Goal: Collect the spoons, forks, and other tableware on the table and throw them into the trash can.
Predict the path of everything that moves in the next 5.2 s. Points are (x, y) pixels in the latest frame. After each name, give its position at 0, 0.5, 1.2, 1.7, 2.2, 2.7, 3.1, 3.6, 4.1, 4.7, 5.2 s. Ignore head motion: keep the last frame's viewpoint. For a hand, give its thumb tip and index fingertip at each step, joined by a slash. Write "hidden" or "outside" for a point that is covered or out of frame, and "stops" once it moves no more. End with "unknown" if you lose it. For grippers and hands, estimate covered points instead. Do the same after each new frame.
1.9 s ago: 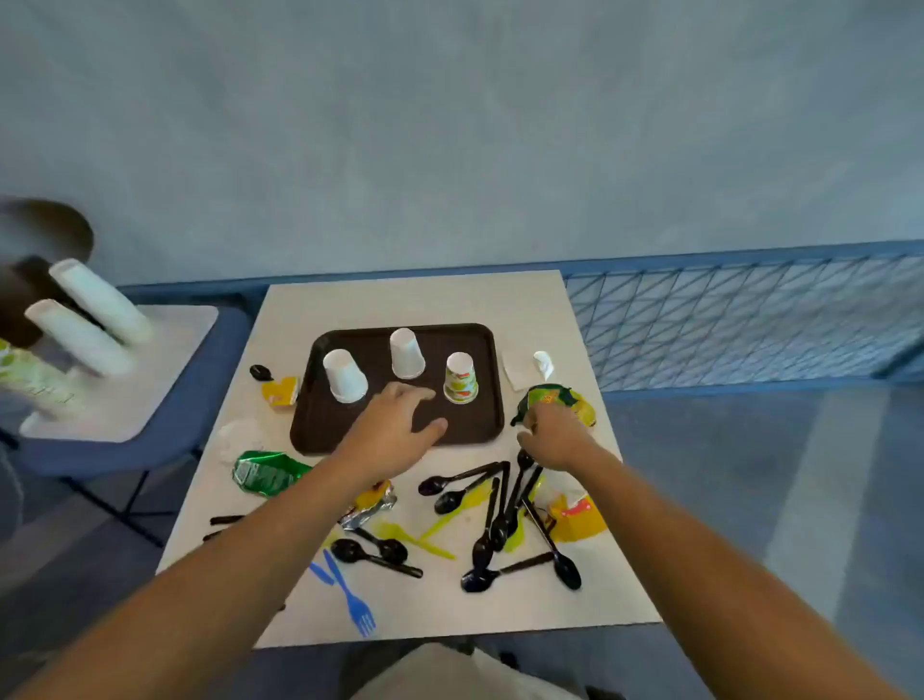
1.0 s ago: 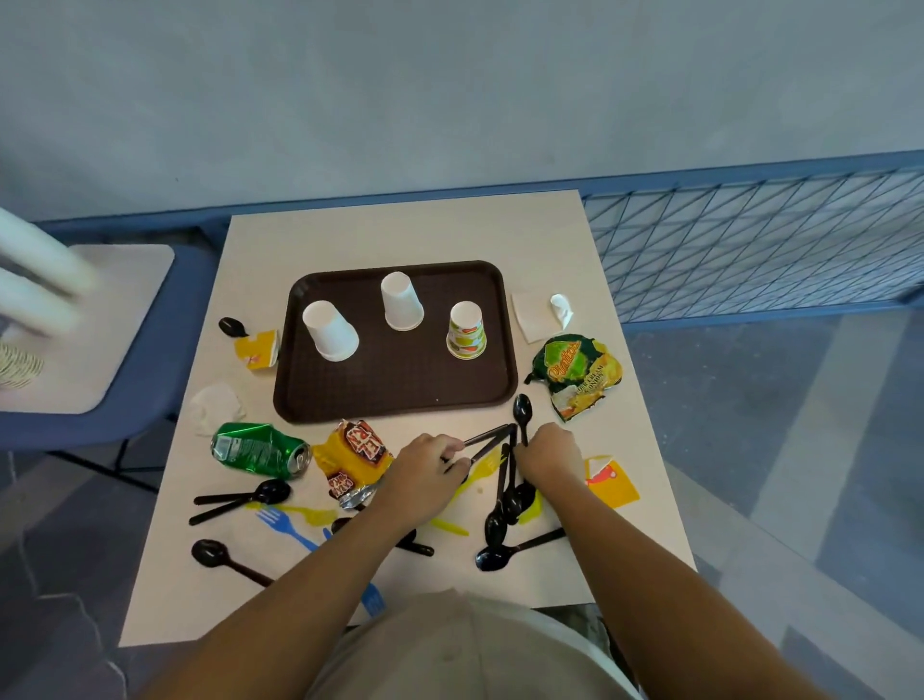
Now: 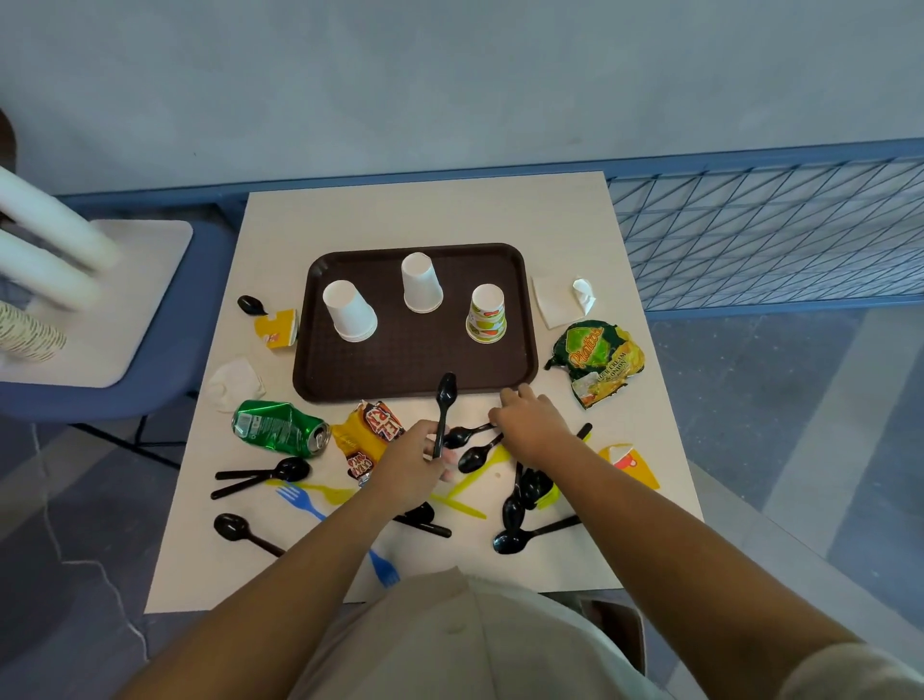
black plastic spoon: (442, 414) (445, 415) (452, 414) (445, 398) (478, 432) (488, 418) (444, 490) (462, 634) outside outside hidden
pair of black plastic spoons: (478, 443) (473, 436) (476, 429) (496, 407) (564, 435) (573, 464) (530, 541) (533, 677) outside outside hidden
yellow plastic fork: (478, 472) (478, 472) (478, 472) (478, 472) (484, 448) (494, 410) (454, 513) (456, 636) outside outside hidden
left hand: (440, 456)/(450, 433) (443, 443)/(444, 454) (454, 457)/(446, 458) (455, 432)/(446, 437) (464, 460)/(458, 448) (479, 435)/(473, 447) (431, 532)/(448, 552) (434, 682)/(458, 684) outside outside outside
right hand: (515, 430)/(501, 417) (508, 420)/(492, 407) (511, 420)/(497, 409) (522, 420)/(524, 417) (568, 465)/(573, 462) (566, 486)/(571, 483) (518, 564)/(520, 555) outside/(529, 694) outside outside outside

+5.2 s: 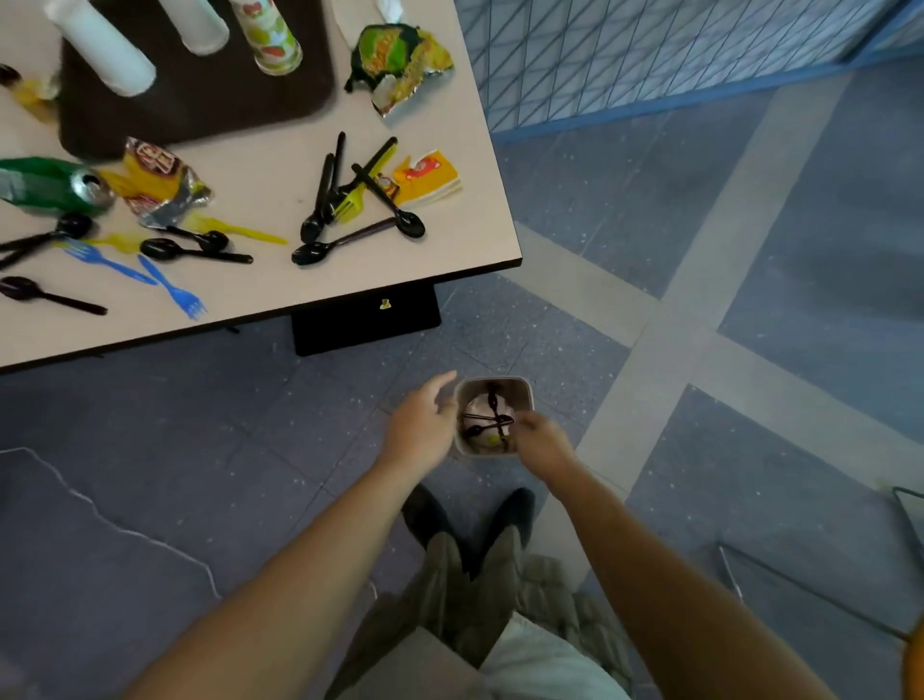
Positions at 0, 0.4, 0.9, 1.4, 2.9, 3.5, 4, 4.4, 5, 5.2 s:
black plastic spoon: (390, 202) (390, 202) (390, 202) (359, 187) (248, 123) (237, 111) (220, 105) (207, 73) (239, 102) (244, 106)
black spoon and yellow fork: (362, 179) (362, 179) (362, 179) (362, 179) (355, 185) (356, 170) (296, 78) (208, 74) (218, 101) (222, 105)
left hand: (454, 397)/(456, 370) (369, 335)/(357, 292) (199, 221)/(208, 198) (186, 162)/(206, 154) (244, 136)/(250, 154) (238, 125)/(245, 149) (227, 131)/(204, 107) (226, 84)/(252, 100) (224, 122)/(243, 144) (229, 125)/(247, 147)
right hand: (516, 427)/(506, 422) (449, 342)/(444, 324) (376, 223)/(396, 198) (383, 203)/(396, 203) (380, 163)/(363, 147) (380, 145)/(366, 139) (335, 101)/(330, 85) (225, 135)/(240, 136) (405, 191)/(375, 144) (416, 192)/(389, 157)

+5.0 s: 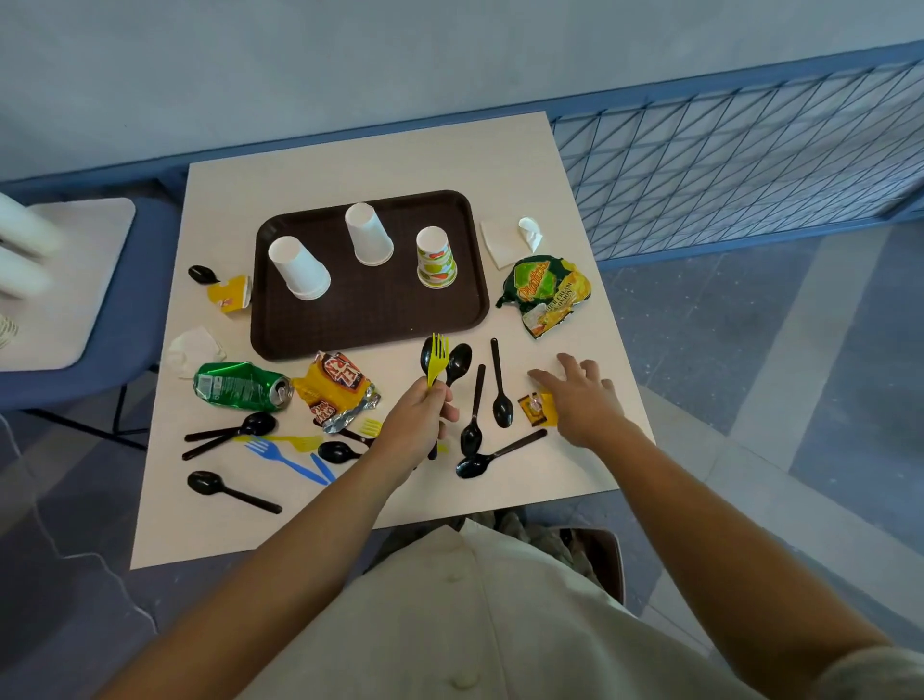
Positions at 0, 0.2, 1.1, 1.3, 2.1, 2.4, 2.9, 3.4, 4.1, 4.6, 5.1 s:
black plastic spoon: (453, 369) (457, 373) (448, 376) (446, 381) (437, 375) (438, 375) (418, 378) (427, 398) (612, 535) hidden hidden
black spoon and yellow fork: (435, 367) (438, 371) (427, 374) (424, 378) (417, 370) (417, 370) (396, 374) (400, 405) (616, 557) (643, 613) hidden
yellow paper wrapper: (540, 408) (540, 408) (530, 404) (534, 400) (510, 377) (564, 344) (522, 377) (525, 457) (733, 643) (700, 660) (607, 602)
black plastic spoon: (500, 385) (500, 385) (500, 385) (500, 385) (500, 385) (510, 402) (504, 372) (513, 393) (682, 561) (667, 611) hidden
left hand: (437, 383)/(451, 401) (441, 386)/(455, 405) (429, 388)/(444, 407) (428, 392)/(443, 411) (422, 390)/(437, 407) (422, 392)/(437, 408) (403, 391)/(419, 406) (403, 410)/(423, 420) (588, 561)/(606, 571) (622, 632)/(634, 643) (598, 578)/(583, 583)
right hand: (563, 417)/(534, 370) (570, 415)/(543, 379) (521, 416)/(538, 393) (532, 407)/(539, 391) (507, 390)/(492, 365) (523, 369)/(507, 362) (517, 384)/(524, 366) (516, 402)/(520, 419) (691, 582)/(704, 599) (665, 600)/(672, 624) (601, 567)/(611, 560)

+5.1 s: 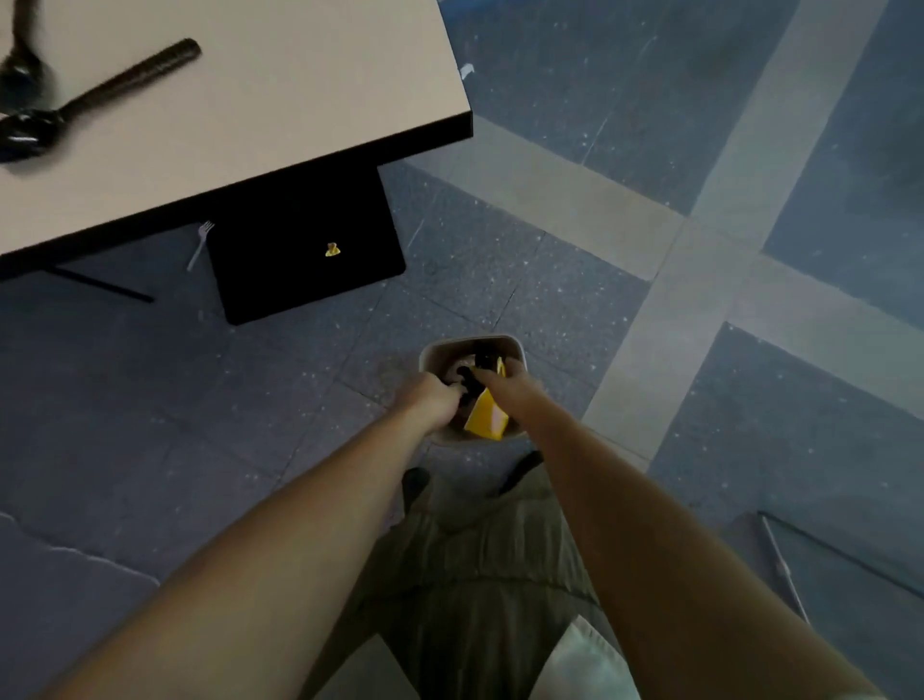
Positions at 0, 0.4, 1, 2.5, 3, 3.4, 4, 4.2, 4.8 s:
yellow paper wrapper: (488, 414) (474, 396) stops
black plastic spoon: (22, 51) (22, 51) (22, 51) (22, 51) (1, 11) outside outside outside outside
black plastic spoon: (94, 100) (94, 100) (94, 100) outside outside outside outside outside outside
left hand: (461, 381)/(449, 395) (424, 358)/(415, 340) outside outside outside outside outside outside outside
right hand: (472, 370)/(500, 365) (481, 366)/(483, 347) (171, 165)/(163, 110) outside outside outside outside outside outside

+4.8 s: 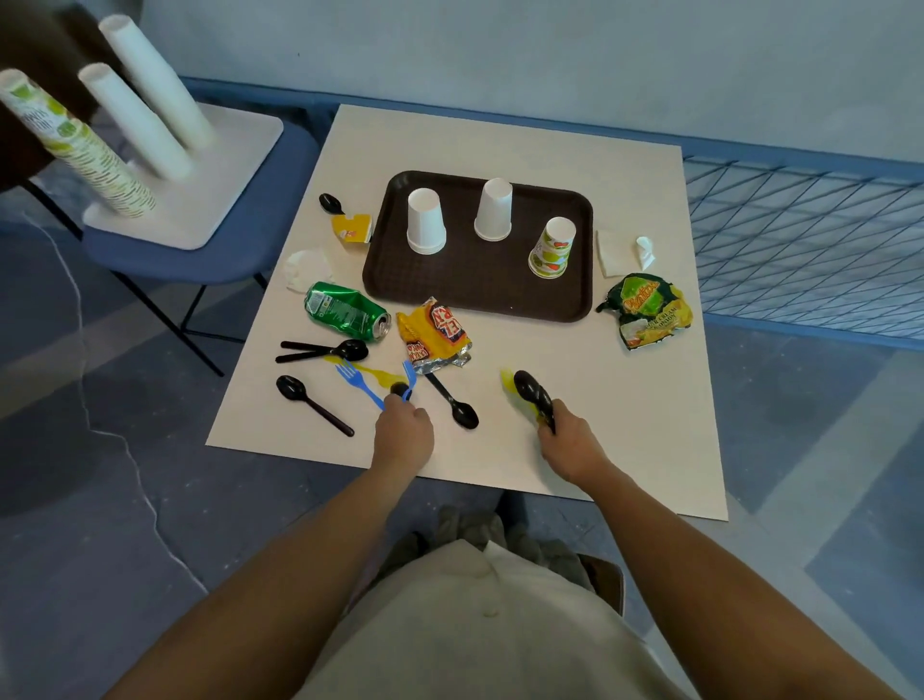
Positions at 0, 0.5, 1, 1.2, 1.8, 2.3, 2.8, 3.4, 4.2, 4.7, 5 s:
black plastic spoon: (537, 398) (564, 416) (682, 506) (737, 570) (680, 676) hidden hidden hidden hidden hidden hidden
black plastic spoon: (536, 395) (563, 416) (705, 520) (773, 593) (704, 683) hidden hidden hidden hidden hidden hidden
yellow plastic fork: (515, 387) (539, 404) (653, 488) (706, 552) (663, 636) hidden hidden hidden hidden hidden hidden
blue plastic fork: (409, 381) (455, 410) (590, 502) (665, 563) (638, 627) hidden hidden hidden hidden hidden hidden
black plastic spoon: (400, 391) (463, 395) (600, 489) (663, 552) hidden hidden hidden hidden hidden hidden hidden
black plastic spoon: (452, 403) (452, 403) (452, 403) (452, 403) (452, 403) (452, 403) (452, 403) (452, 403) (452, 403) (414, 389) (379, 382)
left hand: (411, 408)/(409, 411) (455, 420)/(461, 421) (576, 508)/(593, 523) (625, 558)/(653, 595) (629, 631)/(620, 642) (619, 622)/(602, 600) (673, 636)/(646, 583) (553, 554)/(518, 503) (371, 429)/(365, 397) (379, 384)/(379, 354) (370, 381)/(373, 367)
right hand: (546, 425)/(546, 423) (554, 437)/(546, 441) (672, 528)/(662, 541) (734, 605)/(729, 613) (677, 679)/(675, 691) (634, 628)/(634, 627) (695, 639)/(680, 617) (587, 532)/(573, 510) (438, 409)/(457, 390) (432, 394)/(439, 391) (384, 379)/(386, 374)

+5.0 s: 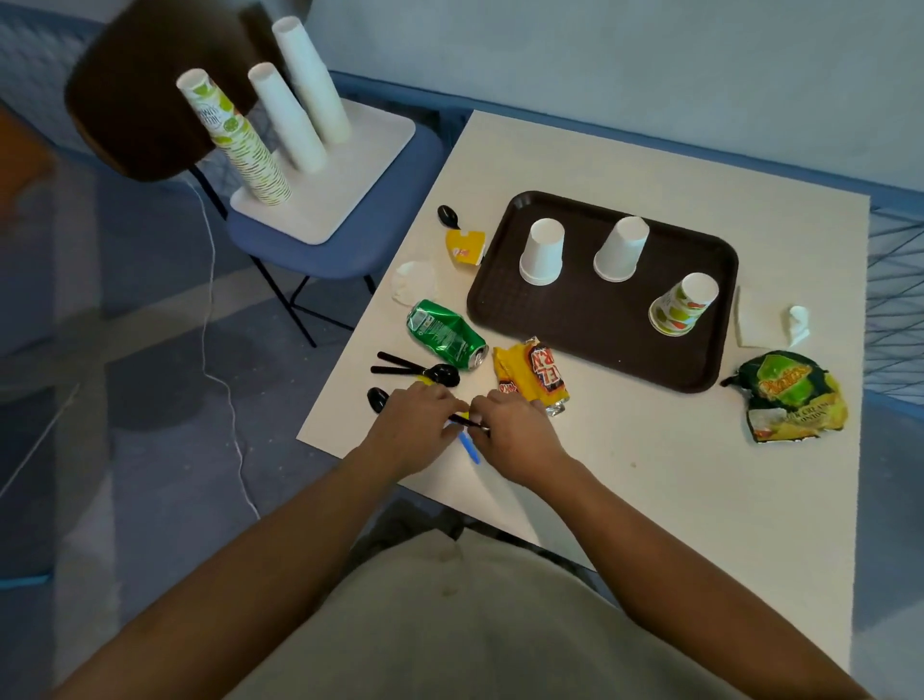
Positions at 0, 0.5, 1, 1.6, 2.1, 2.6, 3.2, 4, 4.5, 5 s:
black plastic spoon: (466, 421) (399, 380) (390, 362) (430, 360) (437, 370) (429, 345) (442, 355) (433, 363) (423, 358) (423, 354)
blue plastic fork: (469, 446) (443, 406) (444, 409) (426, 410) (408, 415) (421, 425) (430, 417) (455, 413) (446, 422) (473, 434)
black plastic spoon: (378, 400) (378, 400) (378, 400) (378, 400) (385, 404) (400, 414) (414, 409) (437, 405) (430, 421) (458, 422)
pair of black plastic spoons: (414, 369) (414, 369) (414, 369) (428, 372) (434, 377) (428, 366) (438, 370) (430, 373) (418, 366) (410, 369)
yellow plastic fork: (456, 401) (456, 401) (456, 401) (456, 401) (456, 401) (456, 401) (456, 401) (448, 421) (455, 410) (456, 429)
left hand: (458, 420)/(463, 403) (377, 397)/(366, 407) (367, 374)/(348, 377) (395, 361)/(391, 358) (400, 366)/(394, 364) (388, 354)/(386, 352) (405, 356)/(416, 347) (402, 371)/(397, 364) (399, 373)/(389, 371) (397, 378)/(394, 384)
right hand: (473, 423)/(475, 416) (452, 410)/(463, 395) (452, 414)/(458, 405) (410, 426)/(422, 416) (401, 420)/(416, 413) (418, 439)/(422, 430) (425, 422)/(426, 404) (428, 415)/(452, 432) (445, 434)/(455, 434) (457, 444)/(459, 454)

